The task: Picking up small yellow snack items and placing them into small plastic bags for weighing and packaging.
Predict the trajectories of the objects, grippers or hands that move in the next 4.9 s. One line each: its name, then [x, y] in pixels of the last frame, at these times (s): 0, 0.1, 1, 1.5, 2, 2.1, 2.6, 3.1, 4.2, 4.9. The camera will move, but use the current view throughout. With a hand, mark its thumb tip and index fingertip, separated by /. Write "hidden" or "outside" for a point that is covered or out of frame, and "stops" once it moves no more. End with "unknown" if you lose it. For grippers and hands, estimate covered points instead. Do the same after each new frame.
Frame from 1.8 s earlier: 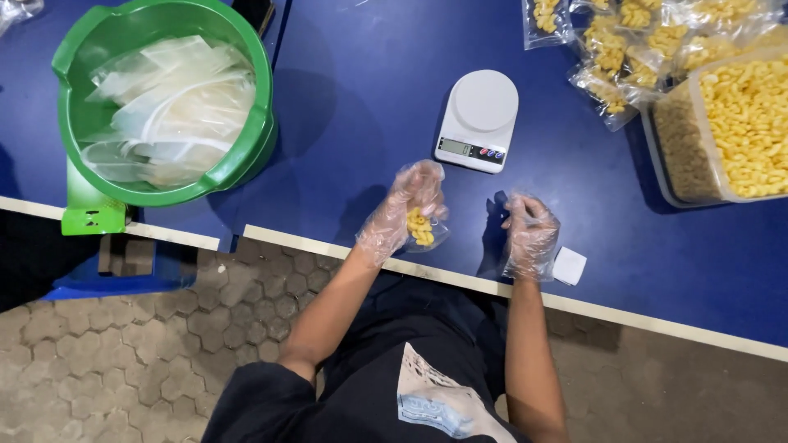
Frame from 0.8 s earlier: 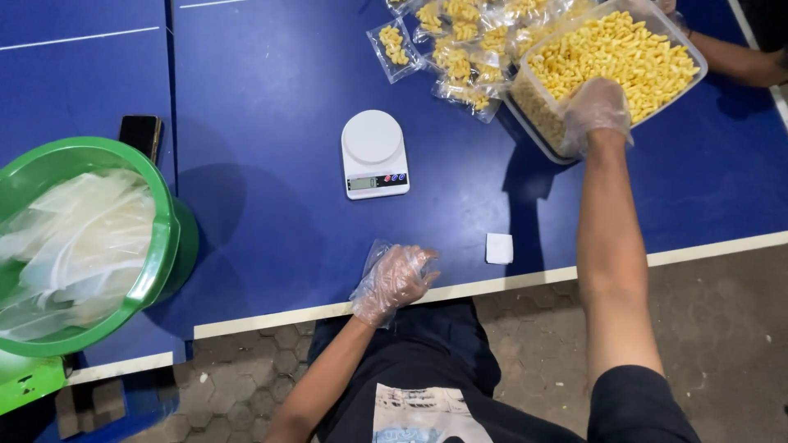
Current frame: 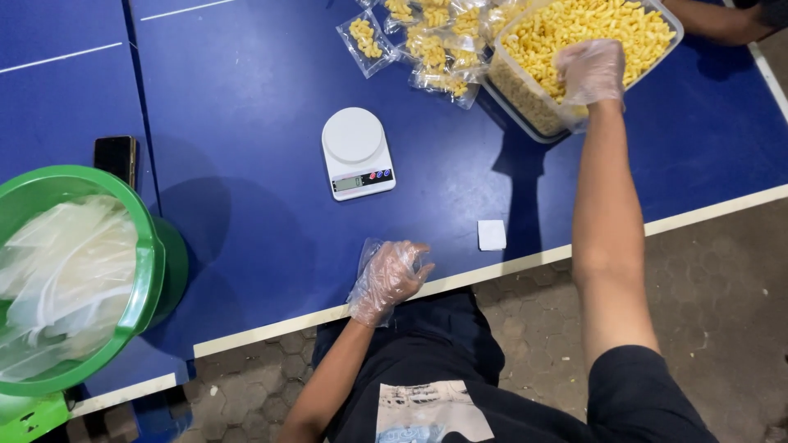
small clear bag of yellow snacks: [373, 255] [373, 255] [392, 256] [390, 258] stops
handful of yellow snack pieces: hidden hidden [415, 234] [422, 235] [429, 237] [433, 238] [382, 259] [432, 228] [424, 231] hidden
left hand: [433, 262]/[426, 251] [433, 263]/[426, 251] [418, 251]/[402, 234] [415, 257]/[398, 238] [414, 254]/[400, 239] [413, 254]/[400, 240] [413, 254]/[399, 236] [413, 254]/[400, 240] stops
right hand: [563, 79]/[571, 66] [566, 49]/[575, 46] [411, 235]/[414, 221] [390, 257]/[392, 245] [430, 220]/[423, 221] [436, 226]/[428, 221] [382, 259]/[385, 247] [434, 217]/[423, 213] [429, 224]/[418, 216] [374, 257]/[375, 243]

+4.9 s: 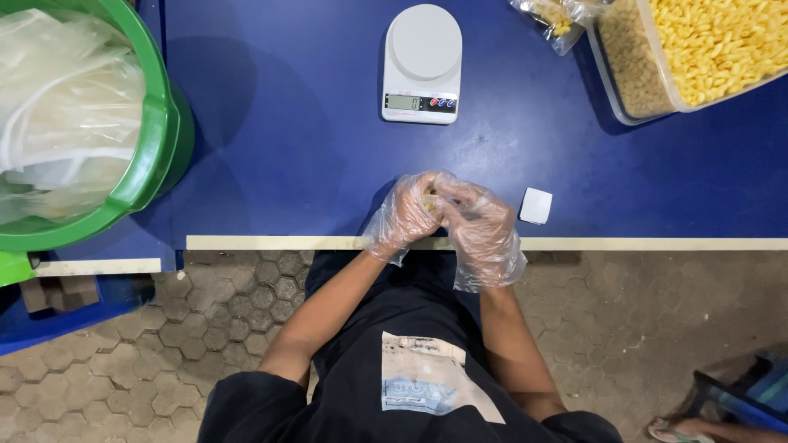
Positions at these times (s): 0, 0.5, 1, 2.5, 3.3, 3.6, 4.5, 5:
small clear bag of yellow snacks: [428, 198] [430, 160] [438, 20] [437, 27] [416, 27] [414, 29] [432, 205] [466, 297]
left hand: [462, 201]/[450, 186] [476, 165]/[457, 135] [479, 35]/outside [406, 59]/[384, 13] [401, 64]/[403, 59] [386, 91]/[391, 82] [473, 206]/[457, 153] [493, 299]/[499, 252]
right hand: [430, 194]/[438, 178] [484, 156]/[476, 156] [487, 122]/[473, 132] [524, 53]/[512, 16] [451, 39]/[463, 26] [443, 30]/[471, 12] [458, 214]/[465, 170] [465, 339]/[480, 298]

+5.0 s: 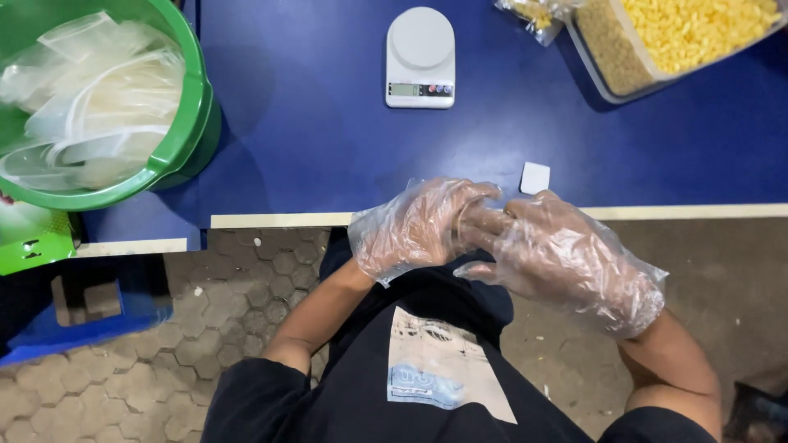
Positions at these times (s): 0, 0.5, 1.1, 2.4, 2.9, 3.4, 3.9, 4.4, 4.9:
small clear bag of yellow snacks: [465, 226] [477, 264] [480, 209] [490, 174] [450, 184] [452, 182] [430, 183] [424, 199] [466, 217]
handful of yellow snack pieces: hidden hidden hidden hidden [520, 124] [466, 169] [502, 165] [482, 220] [472, 218]
left hand: [490, 226]/[491, 180] [502, 282]/[519, 234] [505, 233]/[506, 191] [526, 180]/[509, 160] [480, 200]/[468, 159] [483, 210]/[472, 161] [468, 205]/[456, 162] [450, 210]/[441, 176] [494, 229]/[486, 204]
right hand: [467, 269]/[480, 236] [460, 298]/[476, 264] [637, 88]/[627, 83] unknown

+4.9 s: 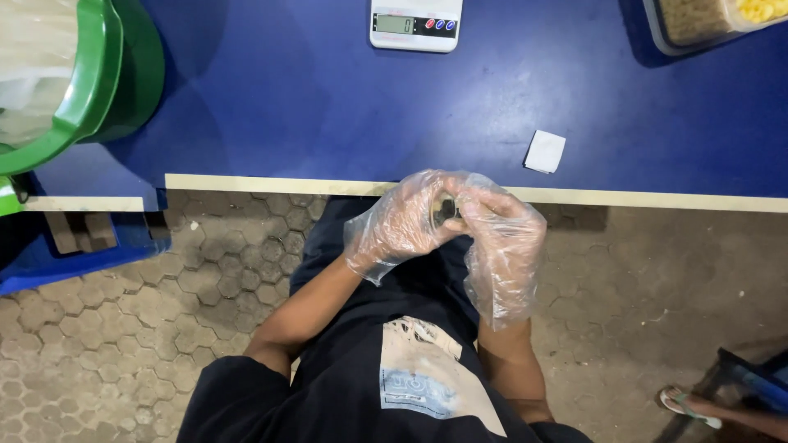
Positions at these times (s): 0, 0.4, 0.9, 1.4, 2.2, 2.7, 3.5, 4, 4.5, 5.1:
small clear bag of yellow snacks: [443, 208] [432, 197] [399, 184] [400, 148] [421, 184] [414, 183] outside outside outside outside
handful of yellow snack pieces: [460, 195] [447, 196] [478, 178] [477, 173] [473, 176] [470, 180] [523, 151] [534, 131] [529, 117] [544, 111]
left hand: [474, 227]/[471, 192] [459, 212]/[447, 180] [434, 200]/[426, 156] [432, 167]/[420, 116] [458, 190]/[443, 187] [445, 201]/[436, 164] outside outside [350, 65]/[307, 7] outside
right hand: [459, 199]/[472, 191] [456, 190]/[464, 182] [493, 165]/[482, 153] [483, 170]/[482, 152] [435, 182]/[438, 172] [423, 174]/[434, 178] [544, 129]/[529, 123] [553, 114]/[540, 95] [541, 108]/[532, 83] [550, 117]/[546, 87]

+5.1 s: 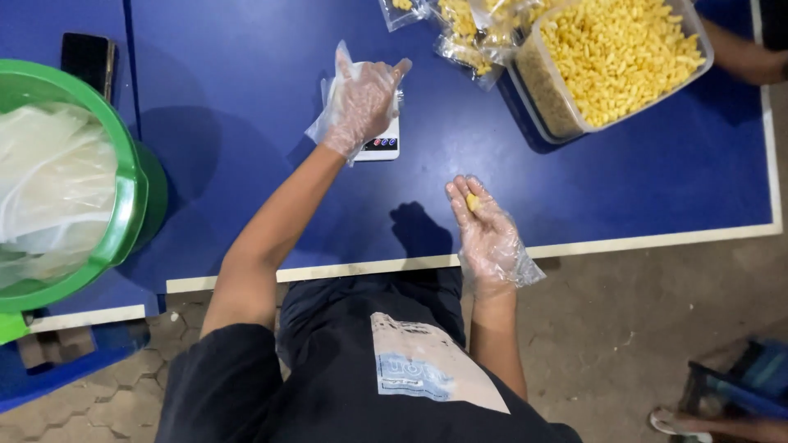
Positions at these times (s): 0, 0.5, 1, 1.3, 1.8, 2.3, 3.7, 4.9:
small clear bag of yellow snacks: [367, 95] [417, 233] [409, 275] [410, 266] [361, 168] [368, 84] [368, 84] [381, 247]
handful of yellow snack pieces: [472, 202] [455, 233] [437, 264] [439, 258] hidden hidden hidden hidden
left hand: [396, 98]/[410, 58] [439, 251]/[440, 205] [439, 288]/[435, 241] [438, 289]/[439, 231] [415, 186]/[409, 121] [418, 117]/[418, 35] [357, 127]/[330, 87] [391, 218]/[392, 218]
right hand: [475, 208]/[470, 183] [453, 239]/[448, 215] [432, 268]/[435, 246] [433, 264]/[439, 246] [484, 242]/[490, 224] [507, 242]/[511, 229] [395, 83]/[404, 82] [390, 243]/[391, 235]

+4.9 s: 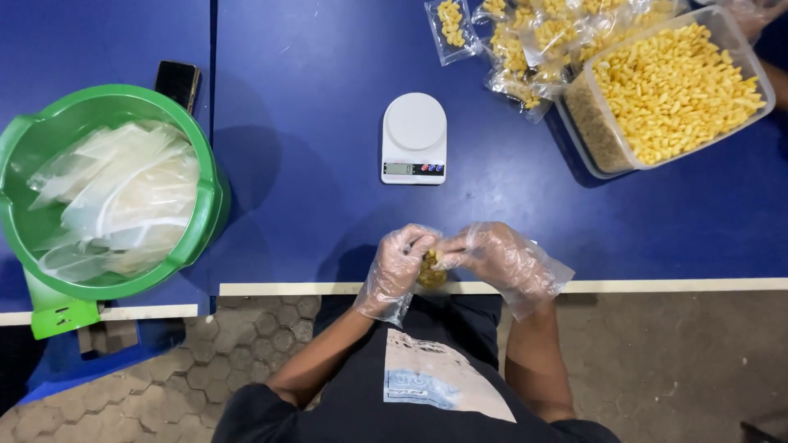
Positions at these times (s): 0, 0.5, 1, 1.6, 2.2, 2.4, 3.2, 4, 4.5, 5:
small clear bag of yellow snacks: [431, 267] [435, 272] [435, 262] [448, 259] [447, 208] [480, 97] hidden hidden hidden hidden
empty clear plastic bag: hidden hidden hidden hidden hidden hidden hidden hidden [119, 190] [347, 248]
left hand: [439, 239]/[440, 239] [450, 239]/[452, 237] [458, 240]/[449, 229] [457, 266]/[447, 219] [401, 271]/[388, 226] [380, 276]/[364, 230] [335, 249]/[285, 180] [91, 147]/[69, 117] [101, 196]/[96, 192] [344, 274]/[334, 241]
right hand: [438, 264]/[437, 256] [432, 279]/[441, 278] [440, 253]/[454, 243] [465, 254]/[478, 262] [467, 189]/[473, 197] [519, 103]/[520, 111] [490, 138]/[491, 135] [488, 134]/[486, 132] [498, 132]/[489, 132] [358, 244]/[357, 229]

